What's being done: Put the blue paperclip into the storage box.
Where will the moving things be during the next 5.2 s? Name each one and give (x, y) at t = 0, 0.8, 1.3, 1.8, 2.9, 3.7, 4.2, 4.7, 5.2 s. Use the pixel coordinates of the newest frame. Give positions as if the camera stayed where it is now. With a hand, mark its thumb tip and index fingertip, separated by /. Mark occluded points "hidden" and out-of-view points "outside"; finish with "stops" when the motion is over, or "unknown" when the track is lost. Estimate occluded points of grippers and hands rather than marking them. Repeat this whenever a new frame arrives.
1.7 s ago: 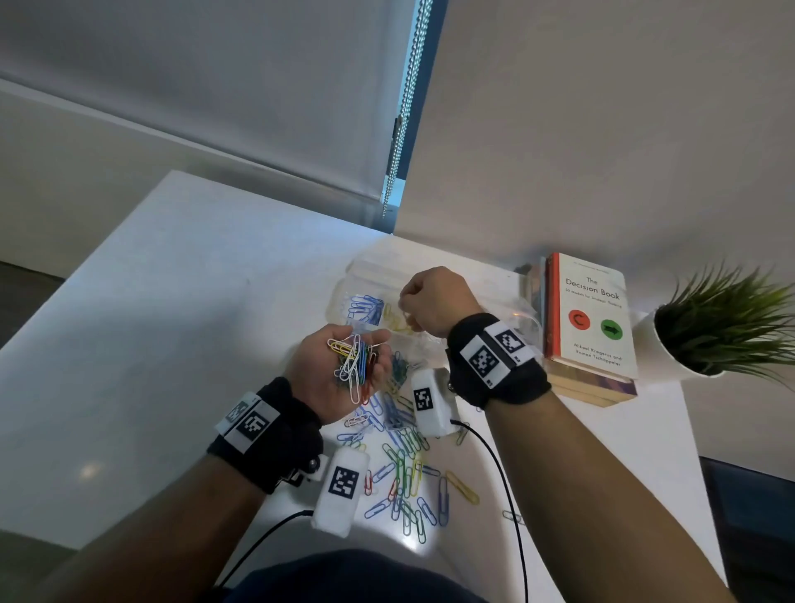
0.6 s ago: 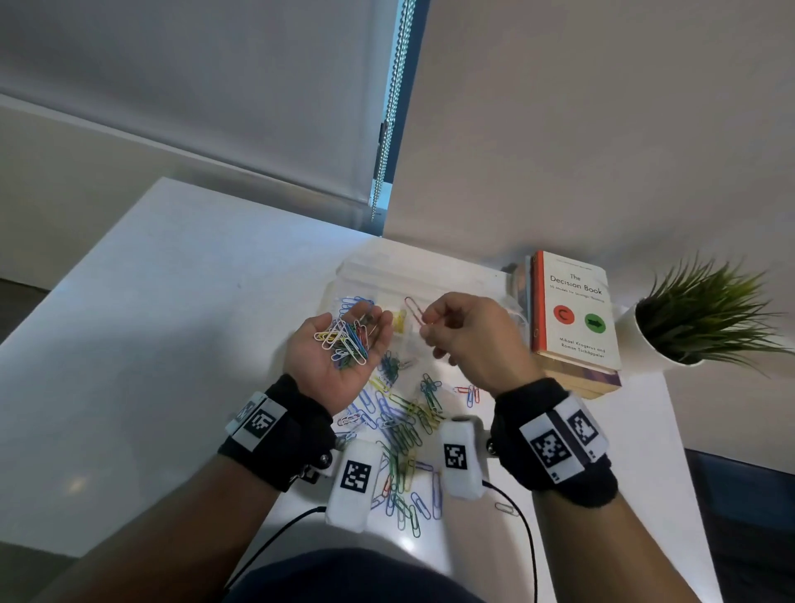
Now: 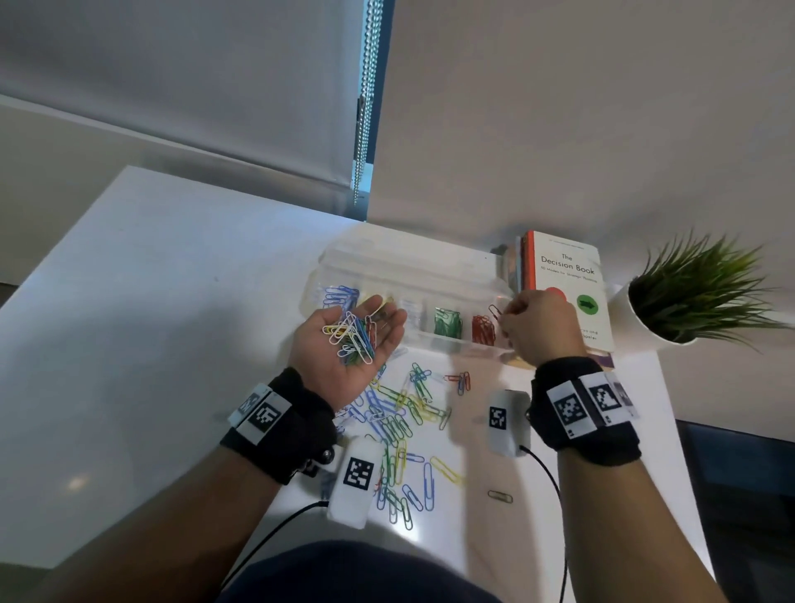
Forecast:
bunch of colored paperclips: (353, 336) (360, 343) (365, 346) (327, 350) (336, 344) (349, 335) (345, 336) (336, 333) (341, 337)
blue paperclip: hidden hidden (390, 312) (360, 278) hidden hidden hidden hidden hidden
white paperclip: hidden hidden hidden hidden hidden (366, 333) (380, 327) (410, 308) hidden
left hand: (344, 308)/(381, 300) (353, 312)/(393, 303) (351, 309)/(403, 305) (311, 313)/(363, 309) (334, 321)/(370, 316) (337, 309)/(378, 299) (333, 309)/(373, 299) (320, 308)/(361, 295) (342, 310)/(380, 301)
right hand: (513, 317)/(504, 318) (387, 335)/(385, 343) (399, 322)/(388, 306) (374, 285)/(372, 279) (351, 345)/(349, 339) (358, 356)/(368, 341) (379, 349)/(384, 342) (408, 299)/(418, 311) (359, 351)/(347, 347)

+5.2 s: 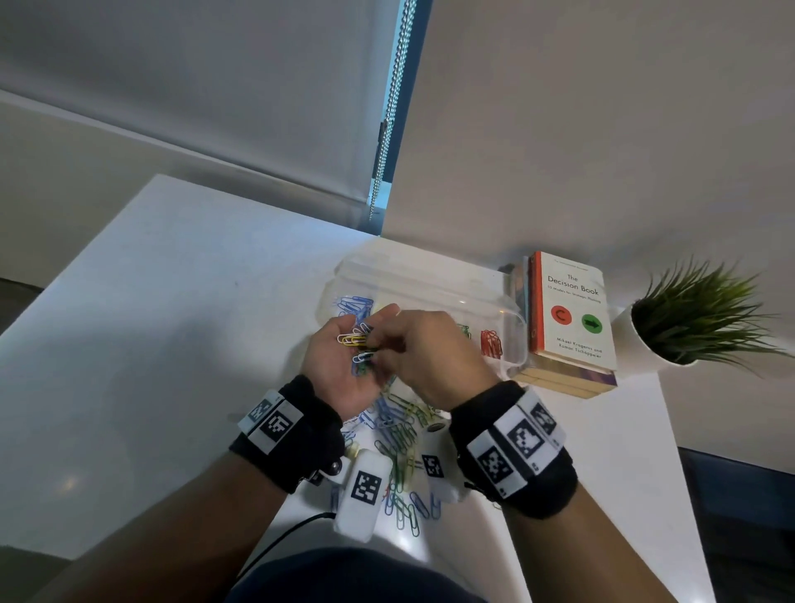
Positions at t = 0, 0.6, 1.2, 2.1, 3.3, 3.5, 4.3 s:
bunch of colored paperclips: (358, 344) (364, 349) (367, 348) (367, 349) (362, 351) (361, 349) (375, 349)
green paperclip: hidden hidden (388, 345) (391, 346) (474, 315) (476, 316) hidden
left hand: (359, 318)/(396, 311) (364, 323)/(397, 321) (366, 321)/(402, 323) (366, 321)/(401, 320) (363, 322)/(406, 323) (359, 320)/(399, 319) (369, 316)/(414, 317)
right hand: (376, 358)/(365, 352) (382, 348)/(380, 349) (394, 341)/(381, 331) (403, 355)/(370, 326) (495, 311)/(490, 321) (491, 310)/(480, 319) (411, 341)/(413, 340)

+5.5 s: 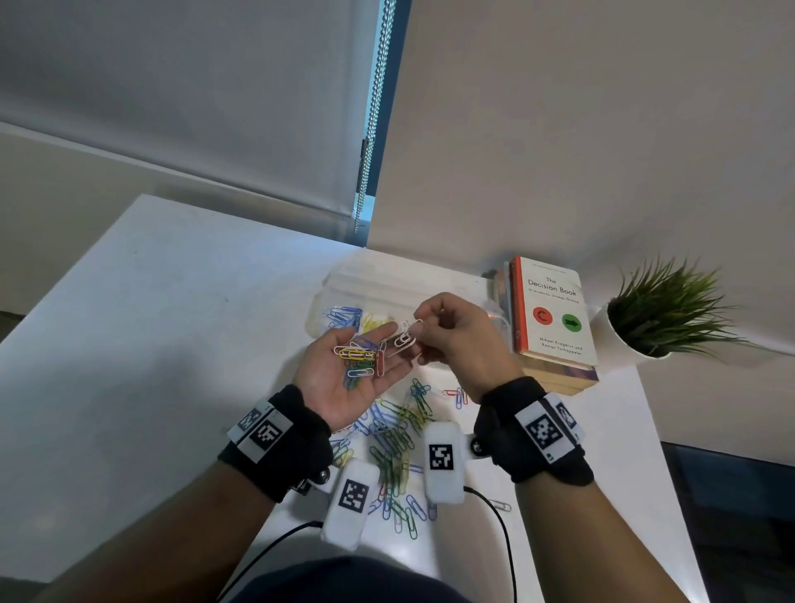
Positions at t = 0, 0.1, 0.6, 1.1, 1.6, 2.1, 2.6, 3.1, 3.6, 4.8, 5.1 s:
bunch of colored paperclips: (359, 359) (354, 358) (340, 352) (352, 354) (372, 352) (374, 349) (380, 355) (381, 359) (373, 357) (359, 350) (362, 351)
red paperclip: (379, 363) (374, 361) (359, 354) (371, 354) (400, 351) (491, 332) hidden hidden hidden hidden hidden
white paperclip: hidden hidden hidden hidden hidden (396, 349) (399, 351) (399, 354) (410, 339) hidden hidden
left hand: (357, 329)/(398, 331) (351, 329)/(391, 330) (334, 324)/(373, 319) (348, 325)/(390, 320) (368, 324)/(410, 322) (368, 318)/(409, 316) (373, 323)/(421, 324) (373, 328)/(426, 328) (371, 322)/(416, 324) (354, 319)/(397, 319) (356, 320)/(405, 320)
right hand: (414, 331)/(419, 323) (427, 320)/(429, 314) (425, 316)/(420, 316) (372, 364)/(377, 359) (412, 348)/(414, 358) (508, 327)/(498, 328) (405, 356)/(380, 332) (411, 358)/(384, 344) (420, 341)/(421, 342) (397, 334)/(391, 336) (398, 342)/(388, 338)

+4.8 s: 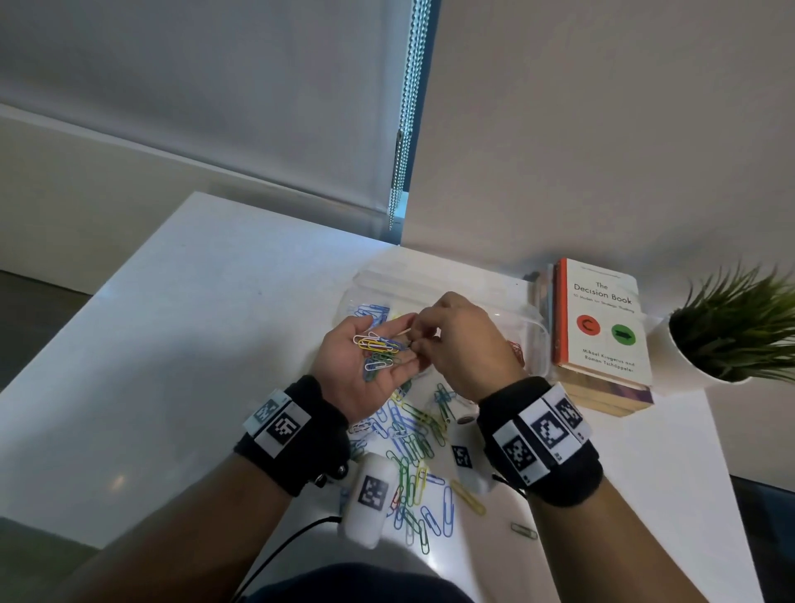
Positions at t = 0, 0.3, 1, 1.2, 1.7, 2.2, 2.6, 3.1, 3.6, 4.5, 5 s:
bunch of colored paperclips: (379, 351) (381, 352) (376, 347) (379, 347) (379, 350) (369, 341) (375, 340) (384, 362) (393, 360) (385, 361) (367, 354)
green paperclip: hidden hidden hidden hidden (398, 344) (482, 313) (475, 338) hidden hidden hidden hidden
white paperclip: hidden hidden hidden hidden hidden (357, 331) (362, 330) (382, 344) (412, 325) (444, 302) (436, 328)
yellow paperclip: hidden hidden hidden hidden hidden hidden hidden hidden hidden (385, 356) (366, 349)
left hand: (375, 318)/(421, 320) (377, 319)/(428, 321) (376, 313)/(425, 315) (374, 318)/(425, 321) (378, 317)/(431, 319) (369, 311)/(410, 310) (372, 310)/(414, 310) (383, 315)/(424, 326) (389, 313)/(441, 340) (380, 317)/(434, 341) (362, 314)/(410, 327)
right hand: (418, 336)/(412, 338) (418, 345)/(409, 340) (397, 355)/(384, 347) (397, 360)/(390, 351) (404, 350)/(410, 356) (482, 315)/(491, 318) (476, 319)/(476, 321) (384, 344)/(371, 336) (407, 308)/(408, 317) (441, 297)/(442, 298) (443, 324)/(447, 324)

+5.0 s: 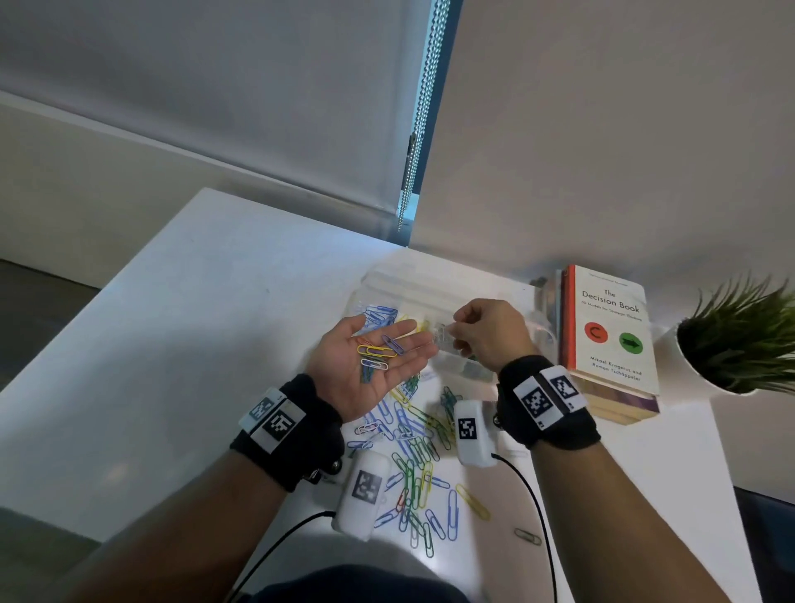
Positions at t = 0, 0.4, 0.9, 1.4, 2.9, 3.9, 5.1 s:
bunch of colored paperclips: (376, 356) (388, 361) (388, 367) (361, 364) (372, 372) (381, 374) (385, 388)
yellow paperclip: (375, 351) (388, 354) (391, 359) (430, 309) hidden hidden hidden
red paperclip: hidden hidden hidden (356, 347) hidden (394, 354) hidden
white paperclip: hidden hidden hidden (363, 369) (374, 374) (382, 374) (387, 385)
left hand: (372, 316)/(420, 330) (385, 316)/(438, 331) (381, 312)/(430, 339) (362, 319)/(411, 333) (361, 315)/(419, 328) (380, 314)/(441, 338) (375, 316)/(440, 350)
right hand: (452, 328)/(456, 327) (409, 345)/(405, 339) (409, 359)/(401, 357) (443, 315)/(438, 320) (376, 348)/(368, 349) (411, 354)/(400, 360) (403, 349)/(403, 352)

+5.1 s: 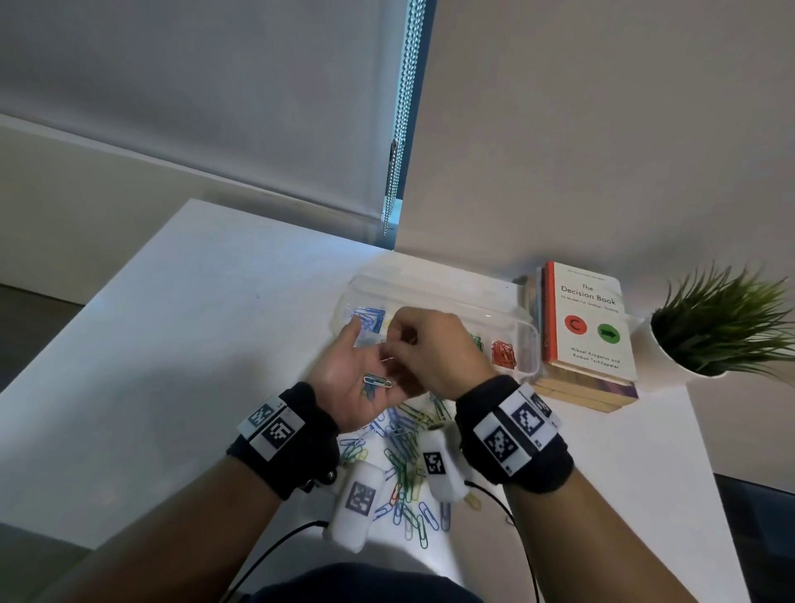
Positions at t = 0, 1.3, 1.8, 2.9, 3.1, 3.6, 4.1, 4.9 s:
white paperclip: (376, 380) (388, 343) (427, 324) hidden hidden hidden hidden hidden
blue paperclip: (369, 390) (362, 382) (356, 378) (368, 369) (372, 368) (375, 373) (374, 385) (381, 288)
left hand: (362, 315)/(426, 344) (379, 324)/(411, 339) (385, 337)/(395, 344) (342, 304)/(406, 323) (341, 303)/(407, 321) (348, 306)/(408, 327) (353, 307)/(411, 331) (333, 329)/(356, 332)
right hand: (390, 345)/(391, 348) (397, 350)/(393, 347) (431, 331)/(434, 330) (404, 344)/(400, 335) (372, 376)/(364, 356) (376, 385)/(368, 369) (378, 391)/(375, 386) (389, 293)/(387, 297)

